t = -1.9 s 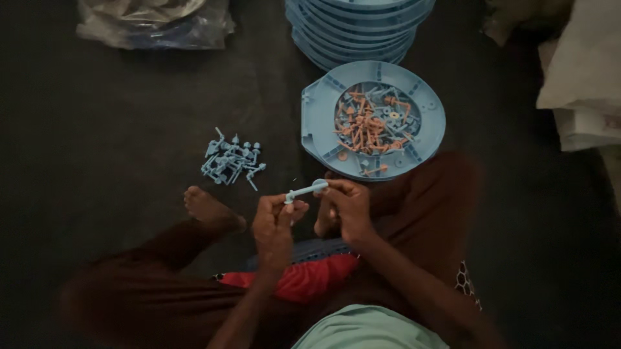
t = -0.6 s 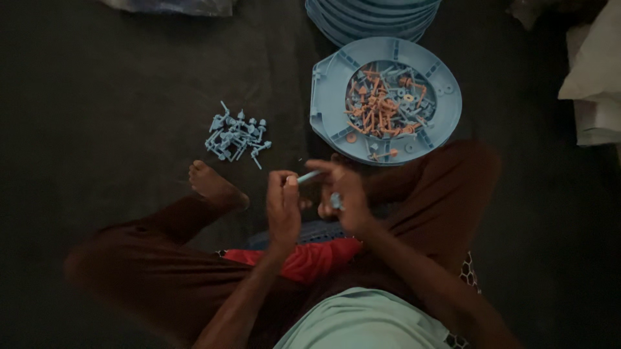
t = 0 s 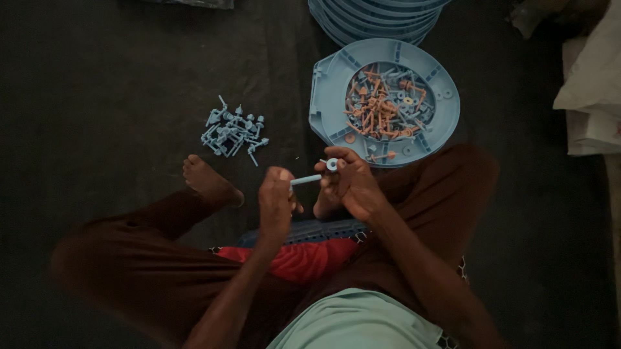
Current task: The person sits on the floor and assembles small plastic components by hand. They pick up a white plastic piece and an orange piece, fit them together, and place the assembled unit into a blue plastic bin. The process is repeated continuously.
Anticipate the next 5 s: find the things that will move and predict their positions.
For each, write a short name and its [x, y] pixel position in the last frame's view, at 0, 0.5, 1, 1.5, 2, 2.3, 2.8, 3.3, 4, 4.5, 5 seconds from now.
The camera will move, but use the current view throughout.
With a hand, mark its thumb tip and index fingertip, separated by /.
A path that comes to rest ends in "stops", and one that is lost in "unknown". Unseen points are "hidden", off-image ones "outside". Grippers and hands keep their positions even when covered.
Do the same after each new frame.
blue plastic hinge bolt: [304, 180] [303, 183] [318, 198] [318, 202] [315, 206] [317, 208] [314, 212] [312, 216] [315, 217] [294, 205] [311, 203]
blue plastic nut: [332, 165] [333, 160] [313, 177] [309, 187] [311, 192] [309, 188] [317, 195] [312, 200] [314, 200] [292, 188] [305, 186]
left hand: [284, 172]/[293, 181] [283, 174]/[291, 181] [315, 184]/[320, 182] [306, 189]/[314, 191] [308, 187]/[311, 205] [308, 196]/[310, 194] [310, 202]/[308, 192] [308, 200]/[311, 208] [314, 199]/[320, 208] [290, 194]/[284, 187] [307, 194]/[305, 181]
right hand: [340, 158]/[329, 153] [338, 162]/[329, 152] [317, 185]/[320, 173] [318, 191]/[314, 182] [319, 197]/[320, 192] [312, 194]/[319, 189] [325, 190]/[326, 201] [325, 197]/[324, 188] [313, 195]/[327, 199] [312, 194]/[325, 206] [318, 181]/[306, 173]

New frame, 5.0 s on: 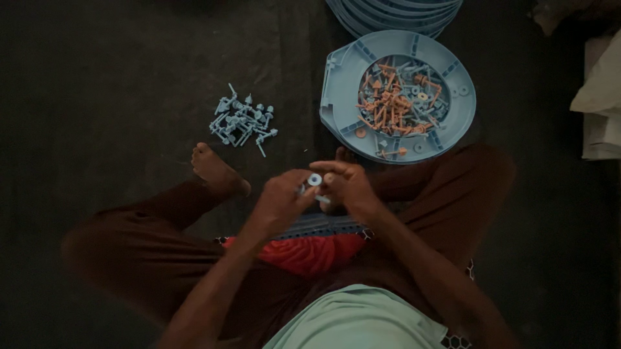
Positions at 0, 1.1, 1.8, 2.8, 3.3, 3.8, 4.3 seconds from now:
blue plastic hinge bolt: [319, 198] [316, 173] [318, 174] [310, 173] [310, 176] [308, 177] [240, 136]
blue plastic nut: [314, 180] [336, 168] [336, 169] [326, 168] [324, 172] [322, 173] hidden
left hand: [316, 189]/[315, 175] [299, 168]/[303, 171] [316, 179]/[312, 178] [310, 173]/[307, 175] [310, 176]/[307, 176] [309, 176]/[305, 176] [245, 152]/[235, 148]
right hand: [328, 176]/[316, 168] [334, 173]/[330, 157] [337, 172]/[335, 162] [380, 164]/[346, 154] [371, 179]/[341, 149] [363, 155]/[338, 150] [331, 177]/[325, 179]

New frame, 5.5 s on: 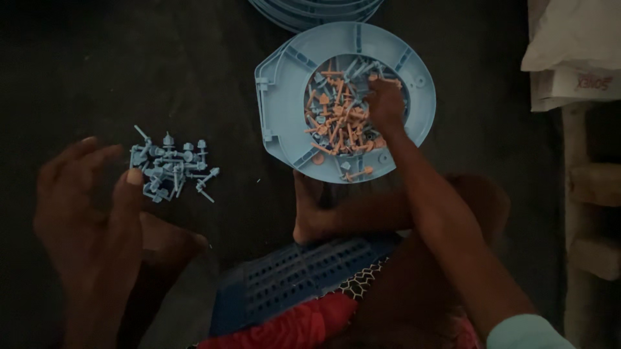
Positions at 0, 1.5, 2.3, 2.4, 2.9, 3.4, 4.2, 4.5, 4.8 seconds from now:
blue plastic hinge bolt with nut: hidden hidden hidden hidden hidden hidden [399, 108] [353, 218] [308, 298]
left hand: [132, 176]/[114, 155] [140, 183]/[124, 161] [146, 183]/[128, 160] [148, 181]/[129, 158] [146, 185]/[127, 161] [141, 182]/[122, 159] [174, 207]/[162, 180] [270, 268]/[260, 231] [291, 303]/[291, 273]
right hand: [366, 96]/[371, 84] [378, 107]/[377, 111] [374, 104]/[376, 96] [374, 104]/[374, 99] [419, 83]/[408, 87] [368, 71]/[367, 62] [400, 111]/[396, 114] [363, 208]/[358, 205] [313, 280]/[308, 286]

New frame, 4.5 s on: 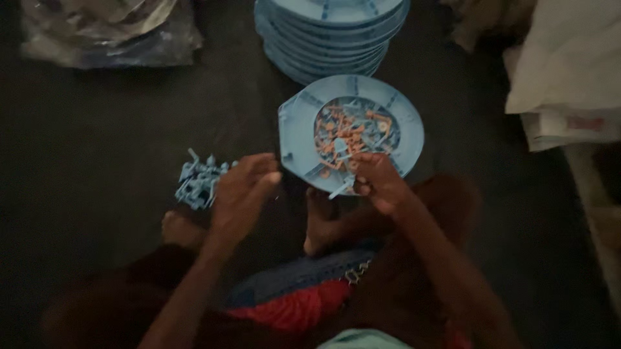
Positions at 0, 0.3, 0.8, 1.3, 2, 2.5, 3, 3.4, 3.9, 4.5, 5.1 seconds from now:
blue plastic hinge bolt with nut: [344, 174] [305, 214] [285, 214] [285, 219] [251, 207] hidden hidden hidden hidden hidden hidden
blue plastic hinge bolt: hidden hidden hidden hidden hidden hidden hidden [347, 92] [314, 176] [252, 223] [266, 225]
blue plastic nut: hidden hidden hidden hidden hidden hidden hidden hidden [338, 198] [305, 220] [313, 220]
left hand: [278, 174]/[273, 155] [291, 203]/[293, 190] [274, 219]/[270, 208] [284, 232]/[279, 217] [68, 153]/[74, 145] [82, 154]/[87, 149] [115, 146]/[120, 142] [122, 141]/[129, 138] [291, 207]/[276, 174] [241, 232]/[246, 220] [258, 233]/[257, 233]
right hand: [352, 165]/[348, 166] [310, 203]/[306, 214] [308, 216]/[299, 216] [305, 216]/[297, 217] [262, 202]/[267, 205] [306, 165]/[301, 171] [356, 105]/[358, 98] [354, 94]/[359, 100] [325, 169]/[328, 178] [312, 203]/[294, 198] [307, 194]/[305, 201]

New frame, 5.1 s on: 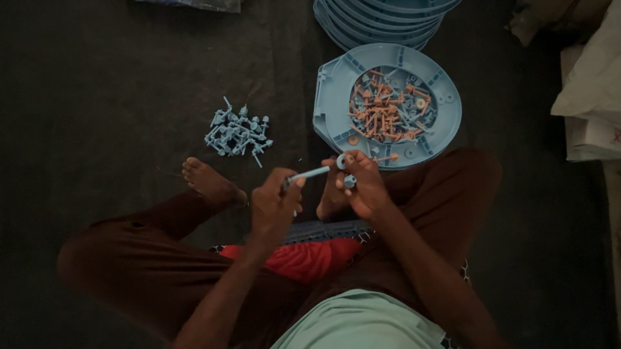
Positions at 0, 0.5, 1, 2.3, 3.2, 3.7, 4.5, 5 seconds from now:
blue plastic nut: [349, 181] hidden hidden [335, 167] [327, 170] [323, 170] [323, 177] [319, 175]
blue plastic washer: [342, 161] [325, 165] [311, 174] [289, 187] hidden hidden hidden hidden
left hand: [300, 180]/[297, 181] [313, 186]/[305, 186] [308, 183]/[298, 168] [304, 179]/[302, 179] [308, 183]/[304, 180] [301, 179]/[302, 180] stops
right hand: [348, 155]/[344, 162] [333, 165]/[331, 166] [318, 179]/[320, 171] [331, 166]/[333, 154] [327, 176]/[322, 163] [331, 181]/[325, 165] [353, 183]/[325, 142] [370, 181]/[344, 130]

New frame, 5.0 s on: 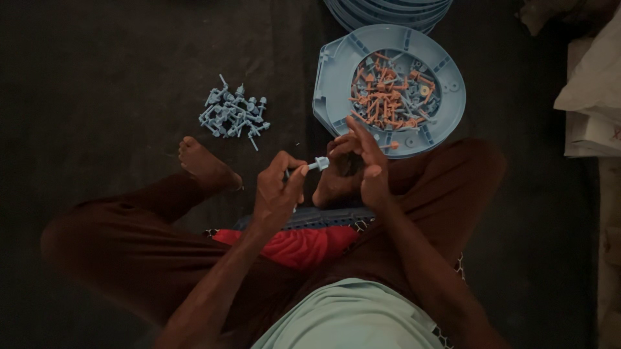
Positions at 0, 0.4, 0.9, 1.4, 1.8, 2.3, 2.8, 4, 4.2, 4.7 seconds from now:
blue plastic hinge bolt: [308, 168] [306, 170] [305, 172] [305, 171] [300, 179] [291, 170] hidden hidden hidden hidden
blue plastic nut: [322, 163] [319, 168] [319, 169] [318, 168] [311, 176] [304, 166] hidden hidden hidden hidden
blue plastic hinge bolt with nut: hidden hidden hidden hidden hidden hidden hidden [415, 93] [418, 86] [345, 153]
left hand: [304, 166]/[303, 171] [304, 169]/[303, 174] [304, 170]/[304, 175] [304, 170]/[303, 176] [306, 177]/[304, 179] [290, 171]/[289, 173] [244, 101]/[231, 84] [253, 48]/[244, 28] [257, 61]/[250, 41] [327, 154]/[332, 119]
right hand: [377, 171]/[351, 117] [370, 162]/[341, 121] [372, 184]/[348, 132] [328, 184]/[331, 143] [314, 170]/[306, 173] [316, 164]/[306, 152] [340, 150]/[339, 146] [415, 99]/[413, 96] [424, 91]/[421, 93] [366, 158]/[353, 154]

